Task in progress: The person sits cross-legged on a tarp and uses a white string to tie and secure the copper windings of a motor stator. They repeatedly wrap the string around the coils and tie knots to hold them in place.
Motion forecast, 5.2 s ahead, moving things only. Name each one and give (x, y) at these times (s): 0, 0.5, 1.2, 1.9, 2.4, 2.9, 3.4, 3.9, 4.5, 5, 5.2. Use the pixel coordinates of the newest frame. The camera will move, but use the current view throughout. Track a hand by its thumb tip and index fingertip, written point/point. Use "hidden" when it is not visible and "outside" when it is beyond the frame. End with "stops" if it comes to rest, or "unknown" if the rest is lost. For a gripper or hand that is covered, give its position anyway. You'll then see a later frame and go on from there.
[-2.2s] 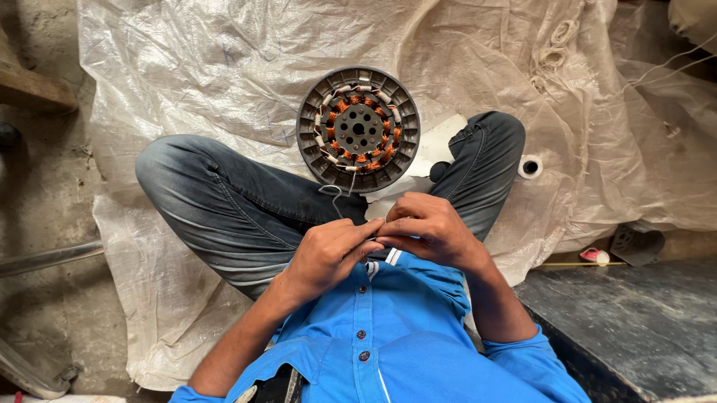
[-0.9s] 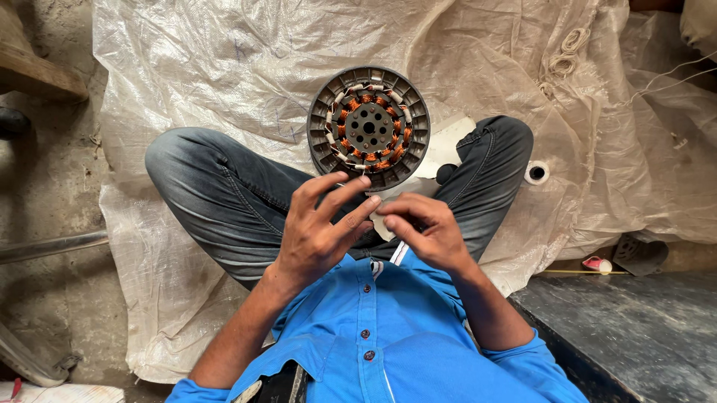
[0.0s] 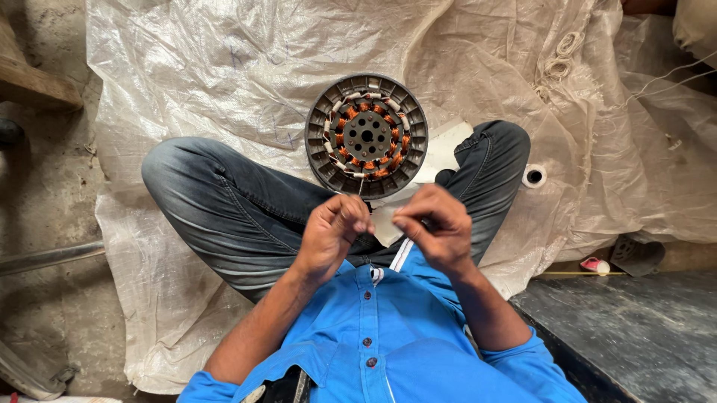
white string: (362, 190) (363, 186) (363, 185) (367, 182) (374, 180) (342, 220) (331, 215) (337, 168) (431, 179) (440, 176) (453, 175)
left hand: (348, 208)/(354, 225) (363, 194)/(356, 191) (360, 196)/(356, 187) (369, 190)/(361, 179) (379, 187)/(387, 180) (388, 239)/(396, 225) (385, 255)/(389, 246) (359, 183)/(373, 180) (338, 218)/(358, 216) (377, 197)/(394, 185) (376, 171)/(395, 162)
right hand: (397, 221)/(401, 214) (412, 177)/(416, 172) (398, 145)/(397, 140) (383, 144)/(383, 138) (388, 156)/(391, 135) (330, 305)/(318, 285) (391, 215)/(387, 206) (445, 182)/(434, 174) (647, 195)/(641, 183) (388, 209)/(390, 194) (374, 195)/(377, 186)

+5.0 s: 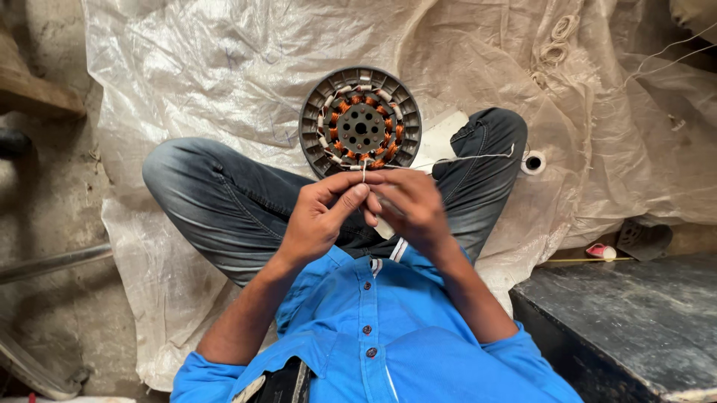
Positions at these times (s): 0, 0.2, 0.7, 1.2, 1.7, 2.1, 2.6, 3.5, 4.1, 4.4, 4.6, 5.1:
white string: (426, 166) (439, 163) (385, 133) (375, 119) (370, 123) (386, 143) (383, 243) (377, 229) (347, 200) (350, 174) (349, 159) (346, 185)
left hand: (363, 190)/(381, 178) (360, 164)/(379, 154) (353, 171)/(354, 157) (349, 177)/(350, 163) (348, 180)/(357, 161) (354, 183)/(353, 167) (355, 181)/(353, 165) (357, 184)/(354, 171) (358, 183)/(352, 171) (356, 183)/(357, 166) (357, 184)/(354, 173) (362, 179)/(353, 170)
right hand: (379, 202)/(378, 187) (363, 189)/(365, 180) (369, 172)/(374, 163) (360, 157)/(365, 150) (367, 151)/(373, 141) (380, 184)/(388, 175) (388, 220)/(405, 204) (360, 216)/(361, 212) (347, 221)/(348, 214) (348, 166)/(347, 159) (347, 151)/(347, 147) (350, 200)/(351, 195)

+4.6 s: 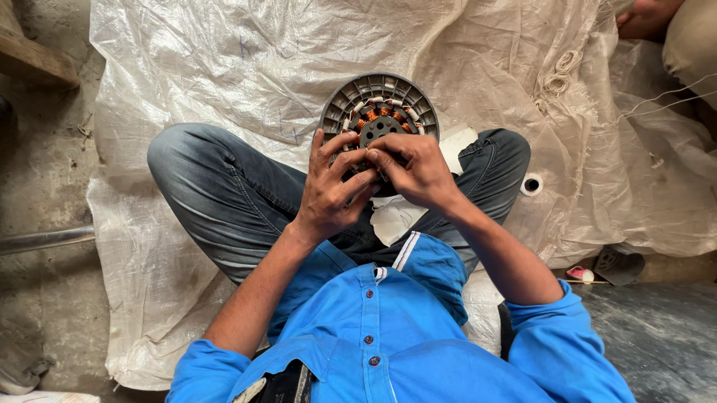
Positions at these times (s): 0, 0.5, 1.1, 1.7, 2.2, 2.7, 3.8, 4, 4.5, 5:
white string: (372, 162) (369, 187) (472, 193) (504, 205) (478, 214) (378, 208) (374, 196) (374, 196) (381, 199) (372, 190)
left hand: (376, 188)/(376, 177) (382, 183)/(374, 174) (377, 177)/(373, 175) (374, 180)/(372, 178) (394, 223)/(387, 216) (384, 235)/(379, 191) (380, 217)/(380, 211) (376, 214)/(377, 212) (378, 220)/(384, 219) (367, 204)/(366, 202)
right hand: (372, 154)/(371, 150) (372, 203)/(373, 198) (566, 210)/(566, 205) (690, 213)/(675, 202) (628, 182)/(653, 168) (413, 227)/(396, 218) (393, 215)/(393, 203) (401, 211)/(403, 202) (413, 209)/(419, 202) (415, 165)/(421, 164)

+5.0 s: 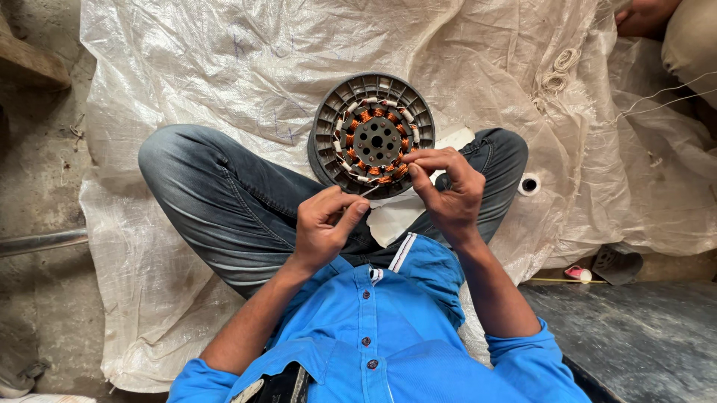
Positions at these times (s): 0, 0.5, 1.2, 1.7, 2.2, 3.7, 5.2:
white string: (369, 191) (363, 189) (379, 178) (337, 221) (328, 212) (412, 144) (377, 120)
left hand: (364, 205)/(363, 203) (375, 205)/(367, 199) (385, 190)/(394, 180) (386, 217)/(385, 205) (387, 242)/(391, 236) (353, 154)/(348, 141) (367, 186)/(367, 172)
right hand: (413, 166)/(418, 166) (395, 154)/(396, 149) (384, 157)/(388, 146) (354, 290)/(336, 276) (407, 217)/(402, 211) (389, 199)/(393, 195) (371, 167)/(373, 157)

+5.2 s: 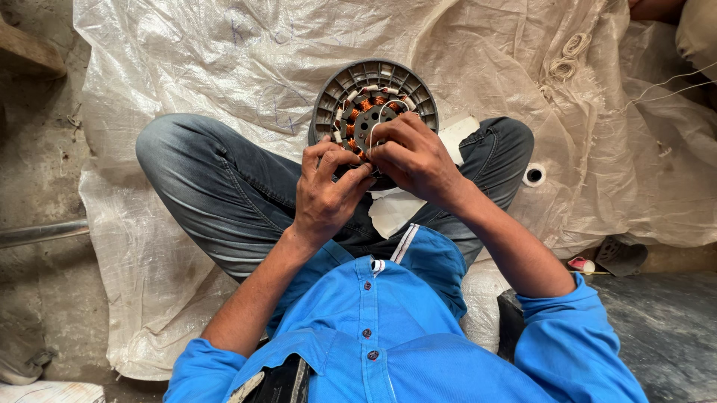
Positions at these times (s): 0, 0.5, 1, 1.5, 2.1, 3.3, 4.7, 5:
white string: (380, 113) (373, 124) (382, 129) (395, 241) (385, 198) (389, 203) (384, 196) (385, 197)
left hand: (369, 181)/(369, 167) (371, 181)/(377, 170) (366, 183)/(382, 169) (373, 185)/(383, 170) (373, 185)/(382, 172) (383, 182)/(380, 174) (380, 175)/(378, 161) (379, 173)/(377, 164)
right hand: (373, 162)/(375, 152) (375, 154)/(379, 146) (395, 156)/(408, 148) (420, 269)/(414, 261) (380, 207)/(388, 201) (396, 229)/(391, 232) (397, 243)/(394, 249) (397, 245)/(393, 249)

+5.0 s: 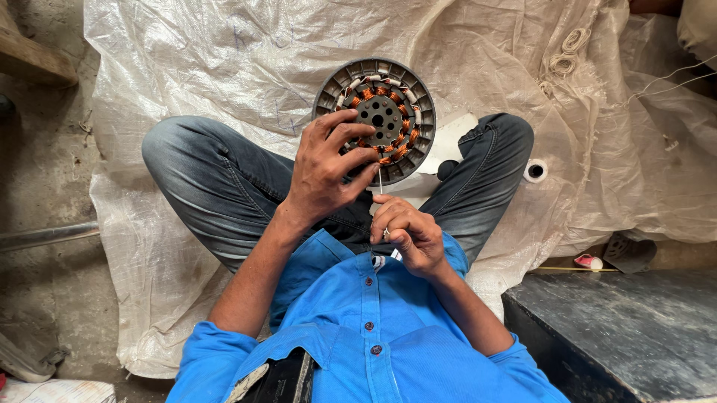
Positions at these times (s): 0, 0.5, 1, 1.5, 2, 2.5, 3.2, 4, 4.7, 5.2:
white string: (381, 189) (382, 192) (410, 231) (462, 220) (516, 221) (364, 217) (369, 198) (371, 191) (361, 188) (371, 157)
left hand: (375, 166)/(373, 158) (376, 167)/(375, 157) (387, 225)/(392, 216) (401, 243)/(404, 235) (395, 239)/(399, 224) (387, 222)/(381, 198) (383, 220)/(383, 219) (372, 209)/(373, 213) (379, 187)/(366, 176) (376, 172)/(375, 158)
right hand: (393, 236)/(390, 241) (381, 247)/(386, 250) (448, 248)/(450, 254) (574, 198)/(565, 187) outside (413, 222)/(402, 218) (392, 226)/(392, 214) (405, 154)/(407, 155) (391, 136)/(394, 133) (378, 147)/(378, 136)

